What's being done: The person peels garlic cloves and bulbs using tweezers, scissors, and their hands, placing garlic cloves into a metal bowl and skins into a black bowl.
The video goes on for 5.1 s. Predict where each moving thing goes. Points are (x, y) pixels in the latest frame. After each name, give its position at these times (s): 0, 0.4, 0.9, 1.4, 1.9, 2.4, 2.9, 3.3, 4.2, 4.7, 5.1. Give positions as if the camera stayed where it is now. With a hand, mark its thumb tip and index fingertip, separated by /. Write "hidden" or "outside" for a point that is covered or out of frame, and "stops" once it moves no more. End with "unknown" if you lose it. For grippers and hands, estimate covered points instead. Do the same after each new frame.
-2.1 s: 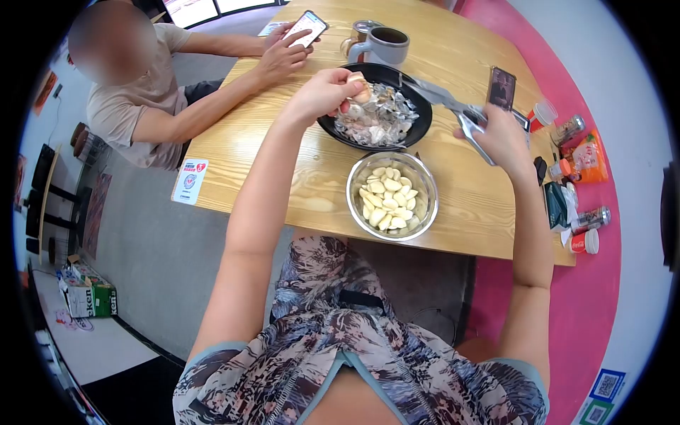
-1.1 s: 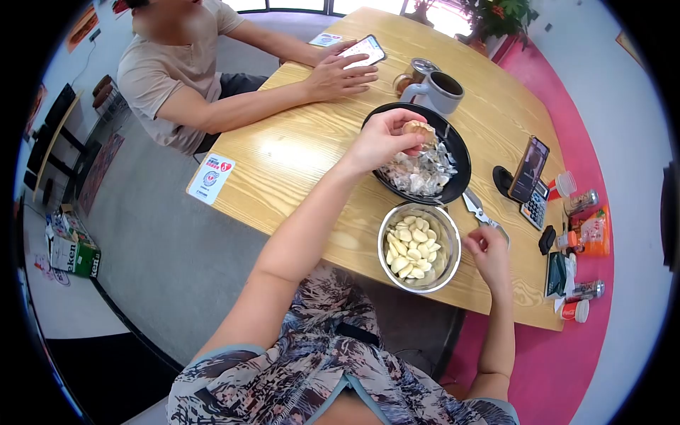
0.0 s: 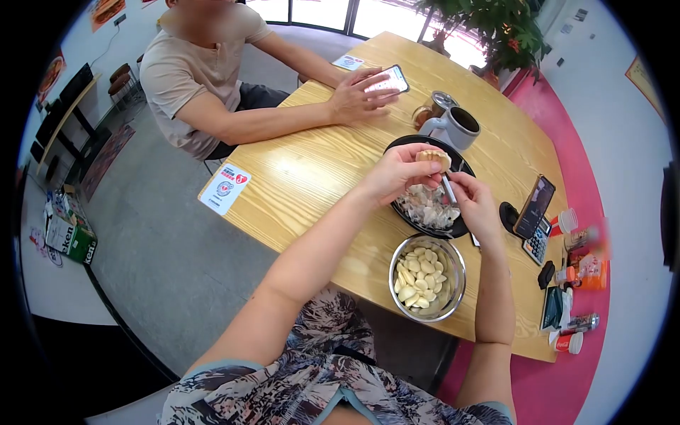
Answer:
metal tweezers: (448, 188) (451, 185) (498, 157) (487, 158) (489, 158) (492, 155) (491, 155) (492, 156) (487, 151) (487, 162) (492, 158)
garlic bulb piece: (433, 159) (437, 166) (437, 162) (437, 163) (437, 166) (439, 167) (439, 170) (441, 173) (436, 160) stops
left hand: (437, 165)/(445, 157) (442, 171)/(447, 161) (441, 170)/(446, 156) (440, 172)/(444, 158) (441, 174)/(444, 161) (442, 174)/(445, 165) (444, 178)/(448, 166) (445, 182)/(449, 169) (443, 168)/(449, 156) stops
right hand: (451, 183)/(445, 182) (443, 194)/(445, 192) (478, 161)/(480, 146) (463, 170)/(466, 160) (464, 167)/(467, 160) (475, 160)/(474, 157) (474, 163)/(473, 159) (477, 162)/(475, 160) (468, 164)/(472, 160) (462, 169)/(466, 159) (467, 165)/(470, 152)

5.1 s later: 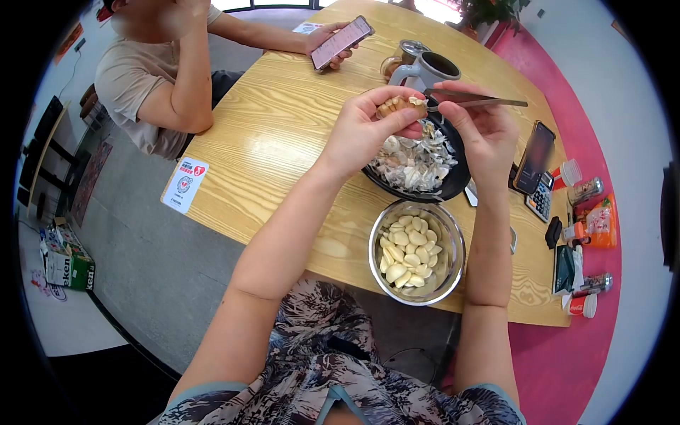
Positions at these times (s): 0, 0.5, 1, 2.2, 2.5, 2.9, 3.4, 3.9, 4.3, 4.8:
garlic bulb piece: (403, 105) (401, 109) (392, 99) (374, 90) (389, 107) (401, 125) (398, 116) (395, 116) (401, 120) (400, 123)
left hand: (413, 109)/(419, 94) (415, 117)/(420, 100) (407, 105)/(414, 92) (387, 89)/(395, 85) (399, 104)/(410, 100) (429, 135)/(431, 131) (408, 105)/(412, 114) (406, 102)/(413, 112) (410, 109)/(416, 118) (422, 126)/(424, 126)
right hand: (445, 105)/(448, 88) (439, 111)/(441, 97) (445, 118)/(448, 108) (457, 111)/(457, 100) (452, 105)/(451, 97) (465, 98)/(461, 90) (444, 107)/(446, 98) (437, 112)/(438, 100) unknown

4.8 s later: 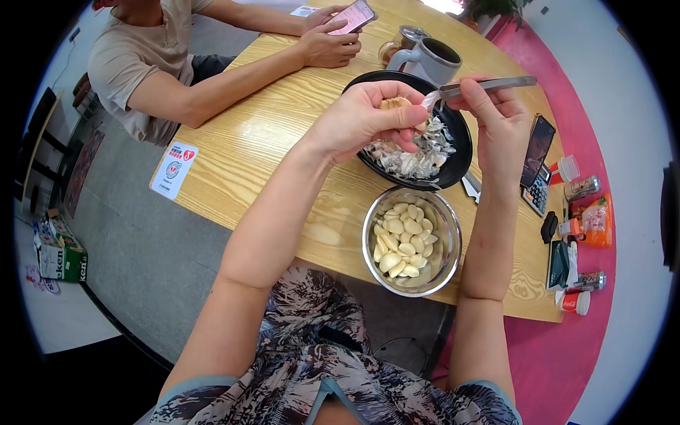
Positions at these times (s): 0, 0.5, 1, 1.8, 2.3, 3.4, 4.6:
metal tweezers: (488, 86) (481, 81) (479, 88) (491, 86) (466, 89) (476, 85) (477, 85)
garlic bulb piece: (399, 105) (400, 101) (398, 103) (394, 90) (393, 81) (393, 85) (397, 91)
left hand: (423, 109)/(425, 110) (425, 113)/(425, 108) (427, 118)/(426, 108) (414, 96)/(421, 84) (395, 79)/(409, 69) (405, 85)/(416, 75) (409, 91)/(421, 84)
right hand: (469, 83)/(466, 77) (452, 91)/(455, 84) (454, 96)/(454, 84) (473, 81)/(468, 80) (449, 96)/(450, 92) (444, 89)/(451, 75) (448, 90)/(449, 75)

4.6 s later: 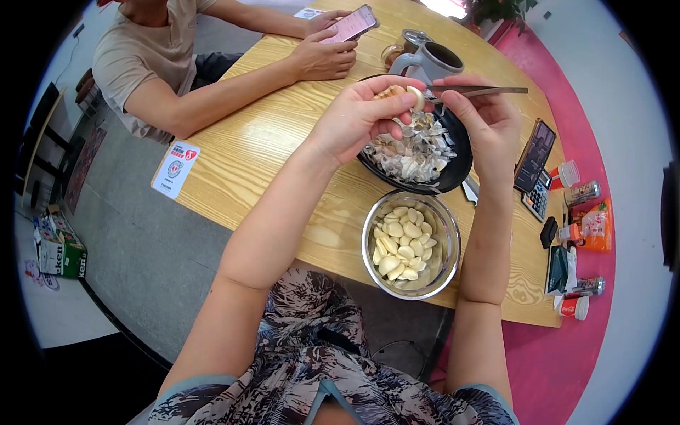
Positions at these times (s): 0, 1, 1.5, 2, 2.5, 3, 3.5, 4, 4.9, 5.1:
metal tweezers: (478, 90) (486, 90) (431, 123) (476, 89) (470, 100) (502, 98) (472, 95) (474, 98) (480, 87) (480, 90)
garlic bulb piece: (398, 96) (416, 148) (394, 99) (400, 96) (393, 100) (380, 87) (394, 95) (392, 92) (387, 92) (397, 100)
left hand: (411, 96)/(423, 88) (438, 166)/(448, 161) (401, 90)/(414, 87) (407, 96)/(418, 92) (412, 101)/(420, 98) (387, 74)/(397, 74) (412, 96)/(418, 85) (409, 93)/(415, 84) (412, 96)/(416, 82) (421, 105)/(426, 90)
right hand: (449, 95)/(450, 80) (464, 93)/(464, 86) (424, 146)/(422, 134) (453, 99)/(452, 87) (438, 99)/(441, 88) (476, 95)/(475, 86) (439, 93)/(447, 79) (444, 98)/(447, 87) (453, 93)/(455, 86) (453, 91)/(456, 80)

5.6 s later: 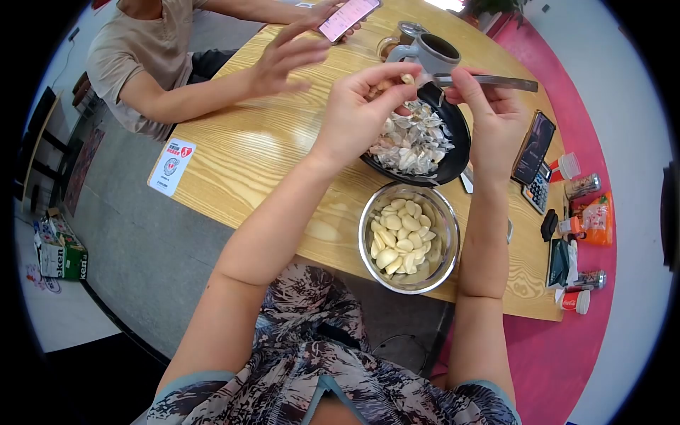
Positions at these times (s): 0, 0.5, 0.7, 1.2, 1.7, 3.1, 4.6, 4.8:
metal tweezers: (486, 82) (461, 83) (484, 78) (492, 80) (498, 80) (485, 79) (460, 86) (467, 80)
garlic bulb piece: (389, 86) (382, 83) (391, 86) (413, 97) (378, 75) (404, 92) (396, 78) (401, 83)
left hand: (411, 90)/(419, 72) (406, 82)/(411, 56) (411, 92)/(410, 62) (420, 105)/(431, 79) (393, 69)/(401, 60) (413, 97)/(420, 83) (396, 77)/(403, 66) (405, 87)/(410, 71)
right hand: (462, 74)/(462, 70) (436, 93)/(440, 87) (456, 82)/(459, 68) (466, 79)/(464, 73) (474, 76)/(476, 72) (459, 87)/(459, 78) (441, 96)/(444, 86) (436, 83)/(441, 70)

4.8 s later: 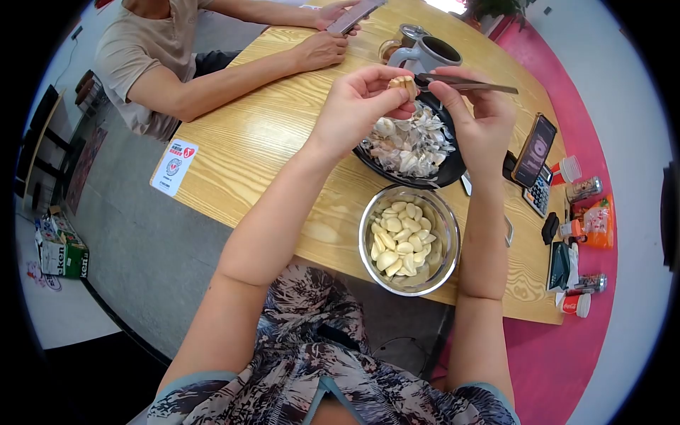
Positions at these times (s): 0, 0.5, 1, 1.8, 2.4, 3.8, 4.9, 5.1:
metal tweezers: (467, 84) (466, 92) (470, 88) (480, 86) (468, 86) (472, 87) (472, 90) (483, 84)
garlic bulb piece: (402, 86) (403, 86) (387, 74) (417, 101) (408, 84) (403, 84) (402, 85) (408, 78)
left hand: (406, 91)/(411, 75) (406, 92)/(412, 81) (390, 77)/(397, 70) (416, 107)/(431, 86) (413, 97)/(423, 78) (398, 79)/(405, 69) (404, 77)/(401, 69) (412, 90)/(413, 72)
right hand: (436, 86)/(441, 73) (434, 95)/(436, 87) (450, 100)/(451, 90) (453, 91)/(454, 83) (448, 90)/(448, 89) (440, 89)/(444, 74) (441, 88)/(443, 80) (458, 80)/(459, 74)

